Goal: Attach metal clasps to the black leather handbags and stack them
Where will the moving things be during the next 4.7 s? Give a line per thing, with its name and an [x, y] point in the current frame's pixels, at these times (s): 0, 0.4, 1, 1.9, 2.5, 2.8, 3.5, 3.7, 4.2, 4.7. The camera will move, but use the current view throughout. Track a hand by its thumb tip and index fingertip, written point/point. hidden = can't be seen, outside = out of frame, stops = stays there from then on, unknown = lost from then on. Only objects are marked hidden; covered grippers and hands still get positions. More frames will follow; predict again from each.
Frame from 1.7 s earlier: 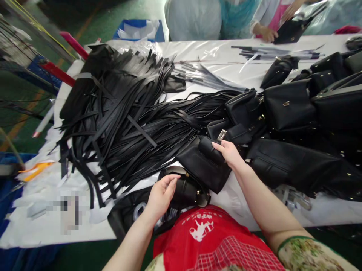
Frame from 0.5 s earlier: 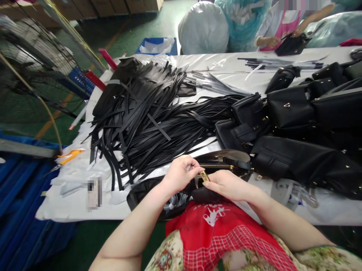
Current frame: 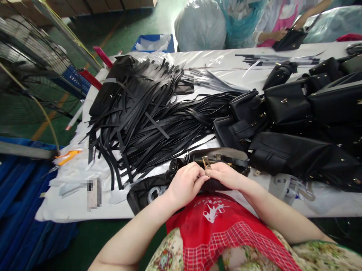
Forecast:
black leather handbag with gold clasp: [214, 167] [213, 162] [218, 158] [213, 160] [212, 162] stops
left hand: [206, 174]/[202, 179] [201, 159]/[201, 165] [187, 154]/[184, 160] [200, 147]/[200, 144] [198, 145]/[198, 145] stops
right hand: [204, 171]/[208, 181] [207, 167]/[204, 169] [206, 173]/[203, 169] [205, 146]/[203, 145] [206, 146]/[208, 150] [205, 146]/[206, 148] [206, 145]/[209, 149] [205, 143]/[206, 147] [200, 143]/[203, 143] [203, 141]/[205, 145]

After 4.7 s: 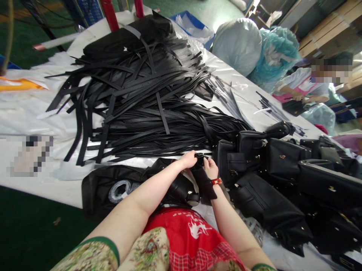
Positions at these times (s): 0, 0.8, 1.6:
right hand: [205, 159]/[203, 162] [198, 165]/[197, 166] [196, 164]/[196, 164]

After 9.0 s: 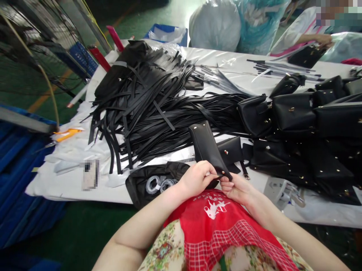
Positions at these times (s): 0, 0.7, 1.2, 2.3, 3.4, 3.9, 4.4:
black leather handbag with gold clasp: [207, 149] [215, 153] [216, 154] [218, 157] [208, 162] [206, 159] [205, 150]
left hand: [214, 173]/[213, 176] [193, 158]/[192, 157] [201, 158]/[201, 157] [201, 139]/[200, 140] [187, 142]/[188, 143] [195, 137]/[193, 141] [191, 138]/[192, 139]
right hand: [219, 176]/[223, 174] [231, 179]/[240, 179] [233, 178]/[241, 179] [233, 179]/[240, 180] [231, 168]/[231, 166] [206, 137]/[209, 134] [200, 140]/[199, 145]

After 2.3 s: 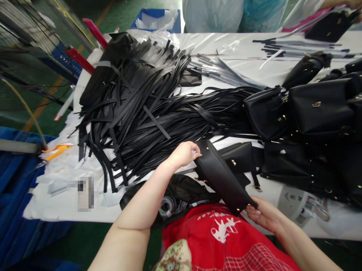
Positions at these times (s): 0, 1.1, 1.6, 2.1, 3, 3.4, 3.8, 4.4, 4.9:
black leather handbag with gold clasp: [223, 176] [211, 176] [208, 174] [207, 174] [211, 176] [211, 177] [209, 181] [216, 190] [209, 190]
left hand: [201, 155]/[200, 156] [183, 159]/[185, 159] [194, 147]/[192, 152] [188, 155]/[189, 155] [201, 163]/[201, 166] [190, 157]/[188, 160] [182, 165]/[183, 163] [188, 180]/[193, 176] [181, 178]/[185, 170]
right hand: [243, 202]/[252, 204] [239, 184]/[239, 180] [208, 148]/[210, 142] [200, 158]/[198, 162] [206, 158]/[204, 163] [207, 156]/[211, 162] [218, 206]/[214, 204] [207, 185]/[204, 187] [199, 174]/[199, 179]

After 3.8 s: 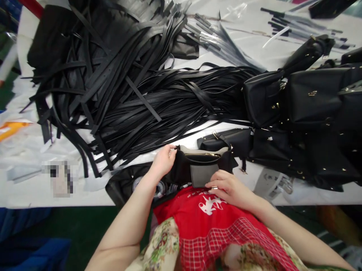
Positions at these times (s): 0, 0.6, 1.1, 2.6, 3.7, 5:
black leather handbag with gold clasp: [203, 167] [206, 171] [200, 170] [204, 166] [203, 166] [234, 148]
left hand: [174, 151]/[175, 149] [180, 165]/[186, 161] [173, 164]/[177, 155] [173, 168]/[177, 159] [172, 170]/[176, 159] unknown
right hand: [212, 192]/[207, 189] [201, 172]/[197, 173] [192, 160]/[191, 165] [179, 162]/[180, 161] [178, 164]/[178, 165] [314, 155]/[283, 146]

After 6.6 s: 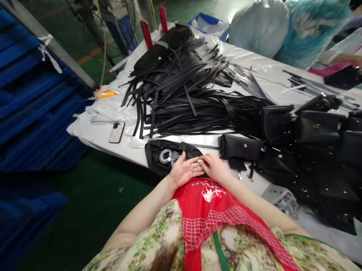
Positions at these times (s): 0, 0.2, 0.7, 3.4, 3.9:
left hand: [184, 153]/[202, 159] [174, 156]/[190, 159] [168, 157]/[184, 162] [181, 178]/[186, 168] [183, 175]/[189, 170]
right hand: [201, 163]/[198, 161] [195, 162]/[192, 160] [186, 167]/[186, 165] unknown

